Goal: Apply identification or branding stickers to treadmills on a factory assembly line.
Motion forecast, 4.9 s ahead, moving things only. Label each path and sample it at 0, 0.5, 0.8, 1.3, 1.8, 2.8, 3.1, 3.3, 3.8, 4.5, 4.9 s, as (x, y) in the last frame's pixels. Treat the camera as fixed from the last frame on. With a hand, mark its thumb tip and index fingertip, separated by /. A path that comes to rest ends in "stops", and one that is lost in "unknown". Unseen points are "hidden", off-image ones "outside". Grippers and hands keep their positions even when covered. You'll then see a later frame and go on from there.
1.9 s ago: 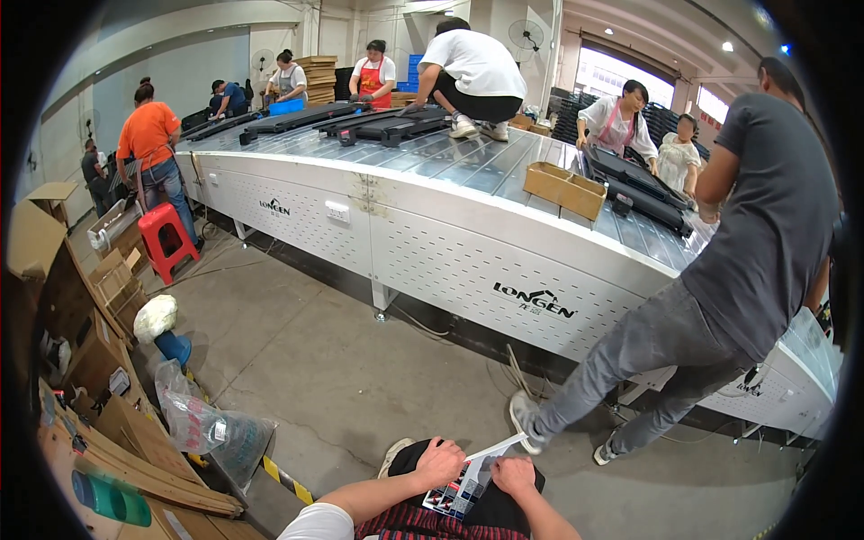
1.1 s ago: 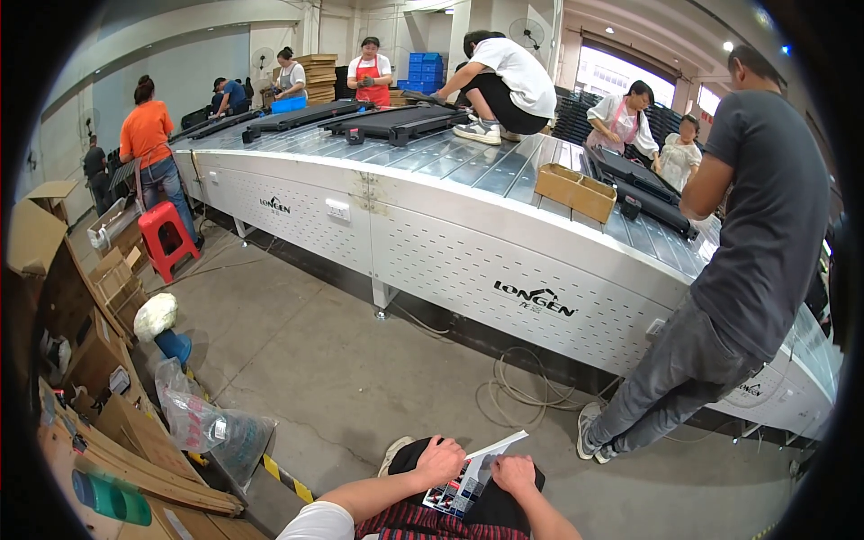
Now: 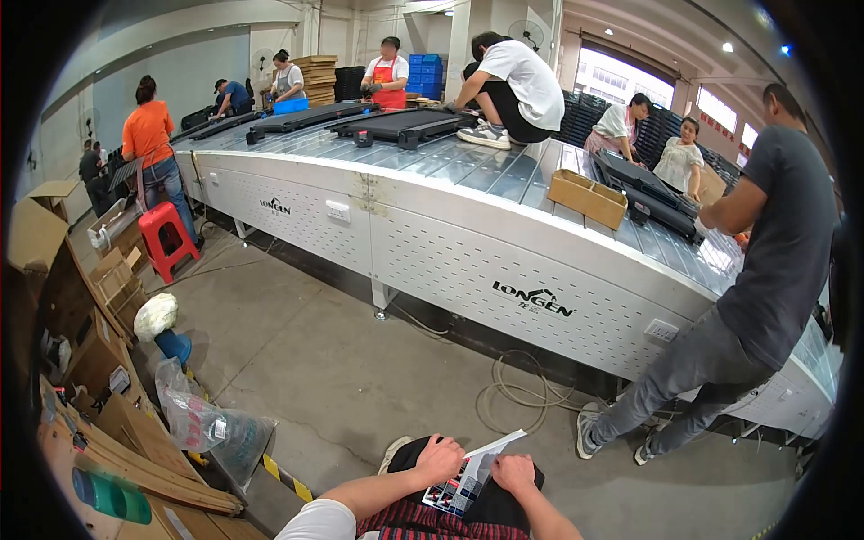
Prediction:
bunch of printed sticker sheets: (464, 479) (464, 480) (464, 481) (463, 478) (465, 481) (461, 477) (467, 483) (459, 484) (459, 469) (463, 473) (452, 464)
left hand: (458, 462)/(456, 460) (458, 463)/(455, 461) (458, 462)/(455, 461) (459, 460)/(453, 459) (459, 463)/(456, 462) (450, 458)/(448, 457) (462, 464)/(460, 464) (459, 464)/(457, 463) (449, 451)/(444, 451) (454, 455)/(451, 454) (444, 446)/(438, 446)
right hand: (495, 465)/(500, 465) (494, 466)/(500, 466) (494, 466)/(500, 465) (494, 465)/(500, 465) (493, 466)/(500, 467) (508, 468)/(514, 469) (495, 468)/(502, 469) (481, 469)/(489, 467) (498, 465)/(504, 465) (505, 465)/(510, 465) (560, 490)/(561, 492)

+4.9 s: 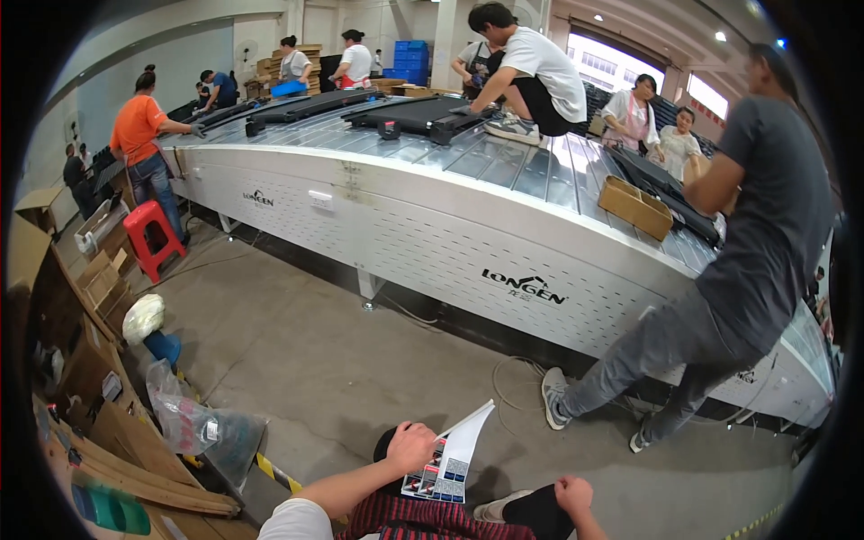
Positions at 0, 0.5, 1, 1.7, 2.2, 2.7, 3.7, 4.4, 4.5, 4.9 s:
bunch of printed sticker sheets: (447, 462) (482, 486) (483, 486) (458, 460) (453, 454) (454, 455) (454, 457) (455, 459) (452, 457) (467, 462)
left hand: (438, 443)/(431, 443) (482, 471)/(477, 468) (482, 471)/(479, 469) (450, 442)/(442, 441) (442, 435)/(436, 435) (442, 436)/(436, 436) (443, 437)/(437, 437) (446, 439)/(439, 439) (444, 437)/(437, 438) (461, 443)/(453, 442)
right hand: (558, 484)/(559, 485) (577, 512)/(578, 511) (558, 494)/(558, 494) (557, 492)/(558, 493) (563, 497)/(564, 498) (562, 495)/(563, 496) (561, 495)/(562, 497) (554, 491)/(556, 492) (555, 491)/(558, 491) (544, 482)/(547, 482)

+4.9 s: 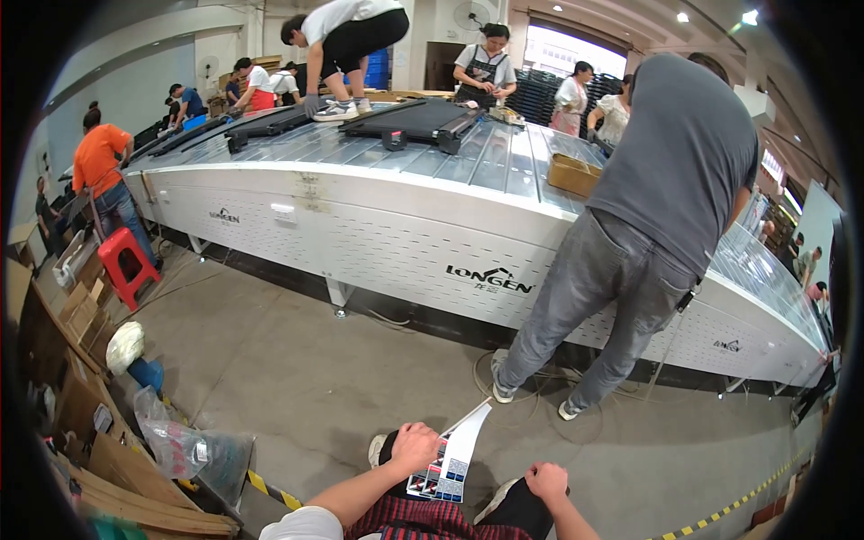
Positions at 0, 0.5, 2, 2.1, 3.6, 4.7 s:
bunch of printed sticker sheets: (448, 460) (421, 451) (741, 405) (749, 394) (760, 257) (760, 238)
left hand: (439, 441)/(432, 441) (405, 435)/(399, 434) (723, 392)/(715, 403) (734, 378)/(725, 389) (760, 261)/(759, 267) (752, 232)/(750, 241)
right hand: (531, 473)/(534, 472) (569, 503)/(569, 504) outside outside (767, 262)/(766, 263) (761, 222)/(761, 218)

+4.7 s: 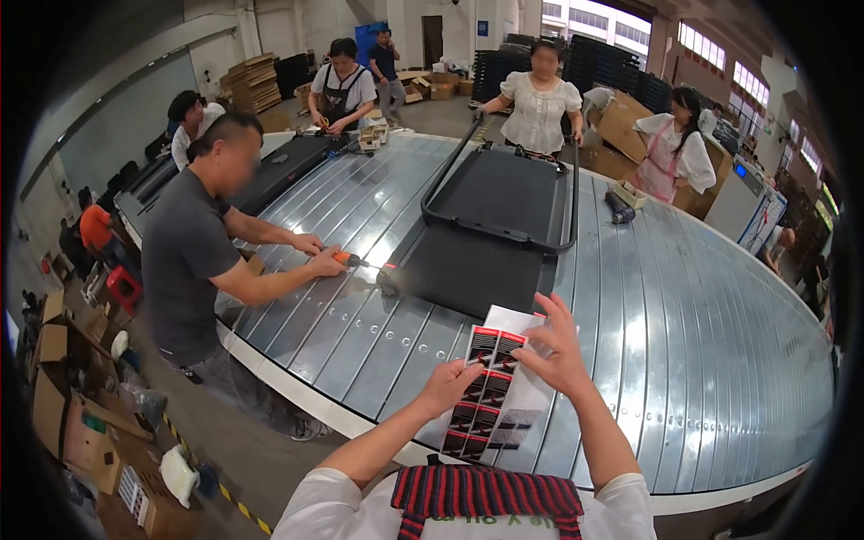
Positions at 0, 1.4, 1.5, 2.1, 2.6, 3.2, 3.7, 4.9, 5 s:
bunch of printed sticker sheets: (497, 385) (476, 385) (473, 375) (423, 341) (414, 335) (419, 333) (402, 340) (356, 323) (346, 327)
left hand: (480, 365)/(484, 376) (455, 348)/(454, 355) (450, 340)/(449, 347) (441, 340)/(440, 344) (426, 337)/(425, 342) (400, 315)/(407, 315) (393, 320)/(398, 320) (362, 294)/(367, 306) (358, 301)/(369, 311)
right hand: (520, 351)/(528, 341) (491, 346)/(498, 345) (493, 335)/(498, 331) (450, 346)/(454, 339) (444, 338)/(442, 338) (420, 317)/(418, 322) (403, 320)/(405, 322) (342, 315)/(339, 298) (345, 311)/(338, 296)

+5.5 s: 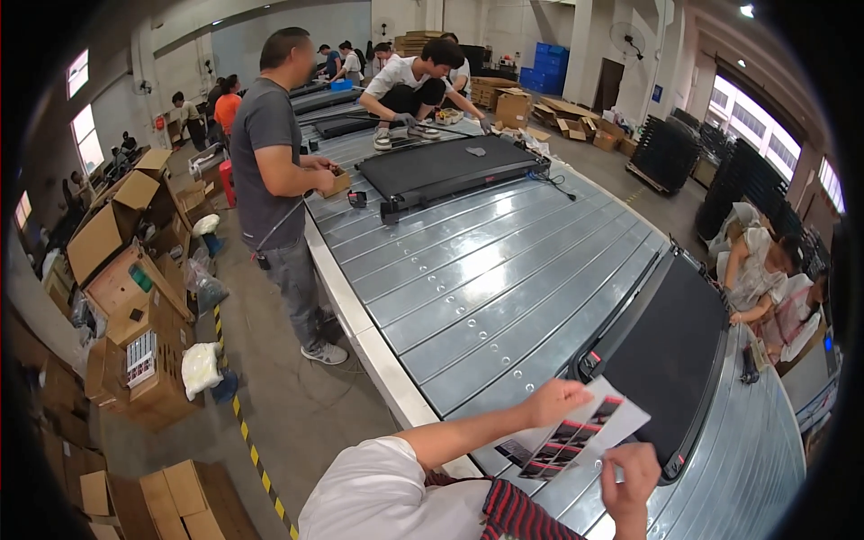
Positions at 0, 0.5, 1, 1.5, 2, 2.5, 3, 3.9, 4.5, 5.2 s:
bunch of printed sticker sheets: (578, 432) (569, 430) (562, 467) (589, 494) (630, 515) (613, 491) (569, 512) (564, 512) (612, 529) (648, 468)
small red and black sticker: (608, 413) (625, 393) (620, 431) (633, 457) (678, 470) (667, 461) (629, 481) (603, 489) (685, 514) (681, 449)
left hand: (590, 398)/(584, 405) (577, 402)/(570, 410) (574, 436)/(557, 441) (608, 469)/(603, 465) (641, 496)/(643, 490) (598, 483)/(598, 464) (563, 505)/(556, 492) (547, 505)/(549, 501) (608, 515)/(611, 514) (660, 453)/(661, 451)
right hand: (604, 463)/(613, 452) (612, 435)/(631, 401) (605, 469)/(619, 438) (623, 499)/(639, 467) (647, 518)/(675, 480) (645, 496)/(665, 473) (605, 518)/(627, 494) (591, 519)/(608, 499) (684, 523)/(682, 520) (686, 449)/(685, 454)

